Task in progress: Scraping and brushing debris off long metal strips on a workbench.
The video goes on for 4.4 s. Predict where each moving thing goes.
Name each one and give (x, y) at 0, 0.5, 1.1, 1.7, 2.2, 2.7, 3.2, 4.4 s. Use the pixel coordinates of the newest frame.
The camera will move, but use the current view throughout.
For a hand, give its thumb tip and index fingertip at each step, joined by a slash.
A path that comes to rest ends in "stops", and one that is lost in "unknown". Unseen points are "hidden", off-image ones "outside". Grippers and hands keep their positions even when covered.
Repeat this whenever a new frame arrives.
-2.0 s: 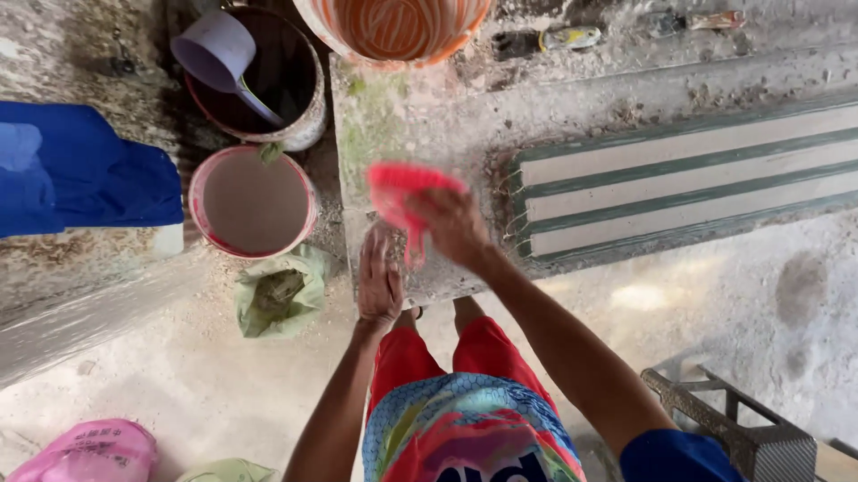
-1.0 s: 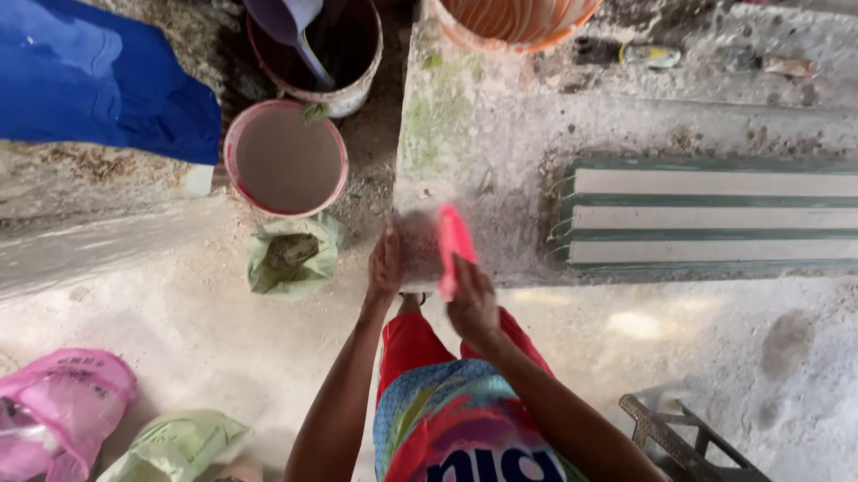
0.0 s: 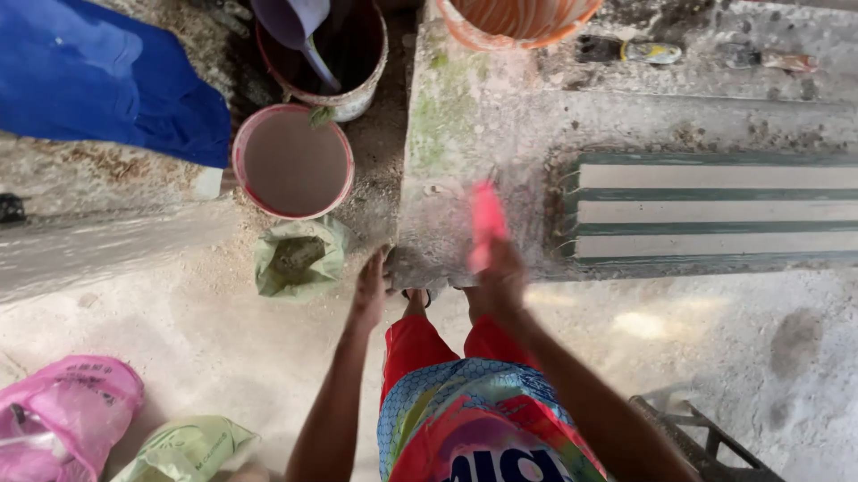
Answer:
red plastic hand brush: (488, 222) (528, 289) (623, 229) (557, 187) (795, 142) (840, 194) (739, 183) outside
left hand: (371, 243)/(386, 247) (283, 288)/(272, 287) (453, 245)/(425, 232) (590, 272)/(574, 253) (594, 214)/(591, 191) (595, 191)/(564, 166) (565, 218)/(531, 231) (634, 218)/(600, 196)
right hand: (492, 255)/(491, 242) (535, 314)/(534, 322) (631, 247)/(633, 241) (575, 204)/(571, 199) (791, 175)/(778, 175) (833, 209)/(839, 207) (746, 209)/(738, 206) outside

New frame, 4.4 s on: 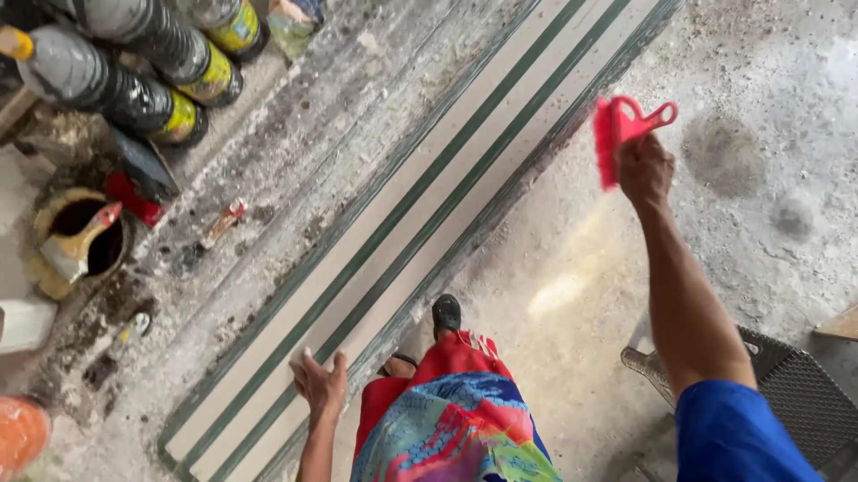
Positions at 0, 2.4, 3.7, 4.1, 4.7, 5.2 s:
red plastic hand brush: (622, 134) (514, 147) outside outside outside outside
left hand: (339, 354)/(305, 352) (454, 174)/(416, 188) (580, 107)/(538, 118) (617, 57)/(571, 79) outside/(662, 3) outside
right hand: (622, 147)/(617, 153) (557, 141)/(561, 138) outside outside outside outside

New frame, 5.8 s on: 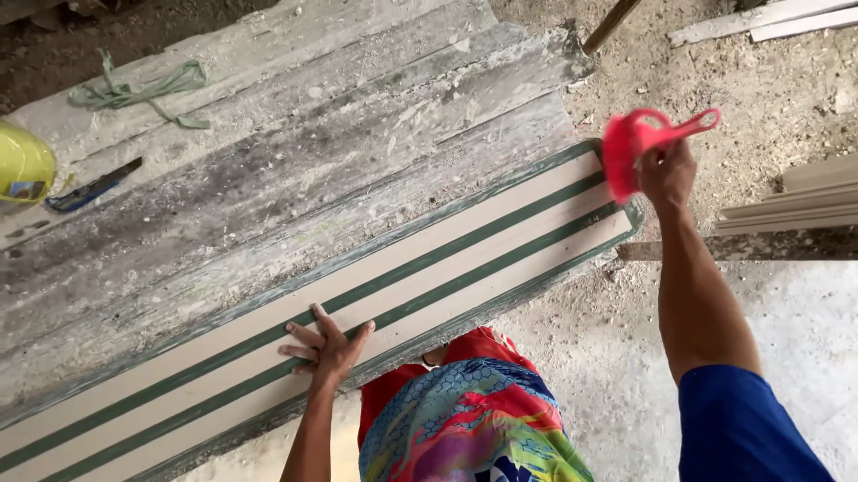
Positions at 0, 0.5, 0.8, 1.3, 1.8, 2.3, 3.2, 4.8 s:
red plastic hand brush: (635, 150) (590, 196) (606, 147) (598, 162) (687, 174) (463, 269) (272, 420) (264, 390)
left hand: (363, 322)/(314, 308) (362, 320)/(307, 312) (361, 323)/(305, 315) (360, 323)/(304, 314) (356, 324)/(304, 315) (314, 421)/(282, 403) outside unknown
right hand: (641, 148)/(648, 149) (616, 187)/(617, 179) (620, 152)/(621, 143) (608, 178)/(605, 181) (698, 180)/(700, 177) (487, 269)/(480, 263) (246, 372)/(240, 394) (292, 377)/(300, 381)

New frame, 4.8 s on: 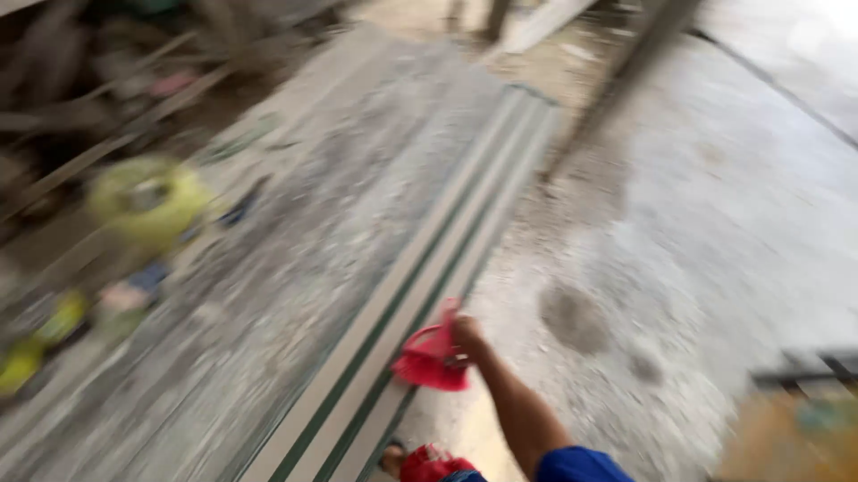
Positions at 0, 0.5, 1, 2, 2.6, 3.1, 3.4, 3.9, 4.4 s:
red plastic hand brush: (434, 357) (481, 316) (285, 367) outside outside outside outside outside outside
right hand: (456, 333)/(461, 337) (496, 312)/(494, 296) (305, 363)/(302, 362) outside outside outside outside outside outside

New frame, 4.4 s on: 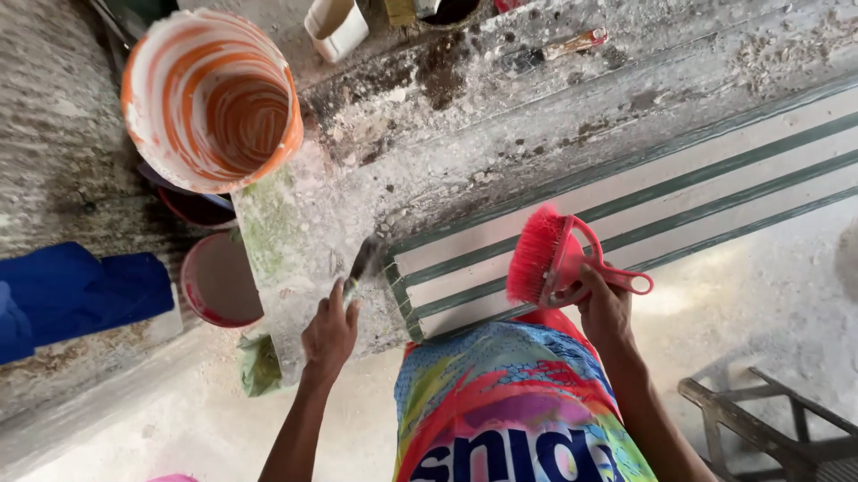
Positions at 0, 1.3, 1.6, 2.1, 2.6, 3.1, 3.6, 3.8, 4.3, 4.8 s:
red plastic hand brush: (556, 260) (575, 332) (567, 327) (573, 339) (581, 343) (590, 347) (636, 373) (642, 349) (707, 315) (744, 315)
putty knife with yellow and grey handle: (357, 272) (321, 289) (448, 229) (312, 308) (374, 247) (359, 271) (427, 252) (473, 250) (487, 271) (632, 202)
left hand: (351, 307)/(340, 287) (307, 306)/(310, 279) (427, 243)/(430, 223) (297, 326)/(295, 300) (354, 260)/(358, 239) (344, 284)/(349, 260) (405, 266)/(414, 242) (445, 267)/(452, 242) (458, 287)/(465, 264) (585, 217)/(594, 194)
right hand: (583, 267)/(588, 274) (603, 345)/(598, 343) (592, 331)/(595, 340) (594, 342)/(597, 352) (604, 345)/(606, 357) (612, 352)/(612, 363) (664, 382)/(664, 393) (671, 360)/(671, 370) (737, 326)/(731, 330) (767, 323)/(766, 335)

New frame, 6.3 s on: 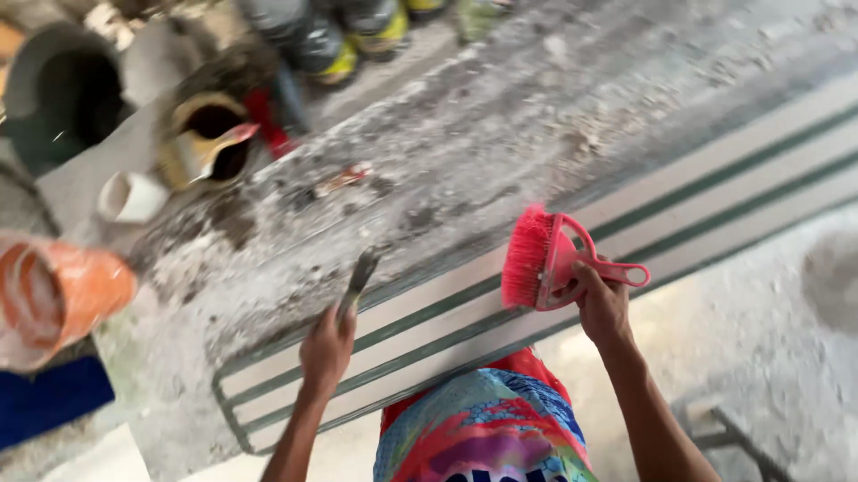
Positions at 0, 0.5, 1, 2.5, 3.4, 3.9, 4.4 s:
red plastic hand brush: (548, 261) (222, 290) (461, 165) (806, 94) (630, 105) (667, 151) (747, 168)
putty knife with yellow and grey handle: (354, 288) (215, 408) (184, 401) (429, 201) (555, 153) (491, 175) (629, 87)
left hand: (360, 311)/(349, 302) (231, 425)/(237, 430) (194, 417)/(196, 418) (436, 224)/(419, 213) (548, 179)/(537, 167) (481, 200)/(482, 178) (601, 104)/(603, 97)
right hand: (574, 261)/(575, 267) (243, 287)/(247, 290) (480, 167)/(480, 158) (853, 60)/(855, 66) (647, 126)/(631, 108) (703, 147)/(696, 164) (790, 174)/(778, 188)

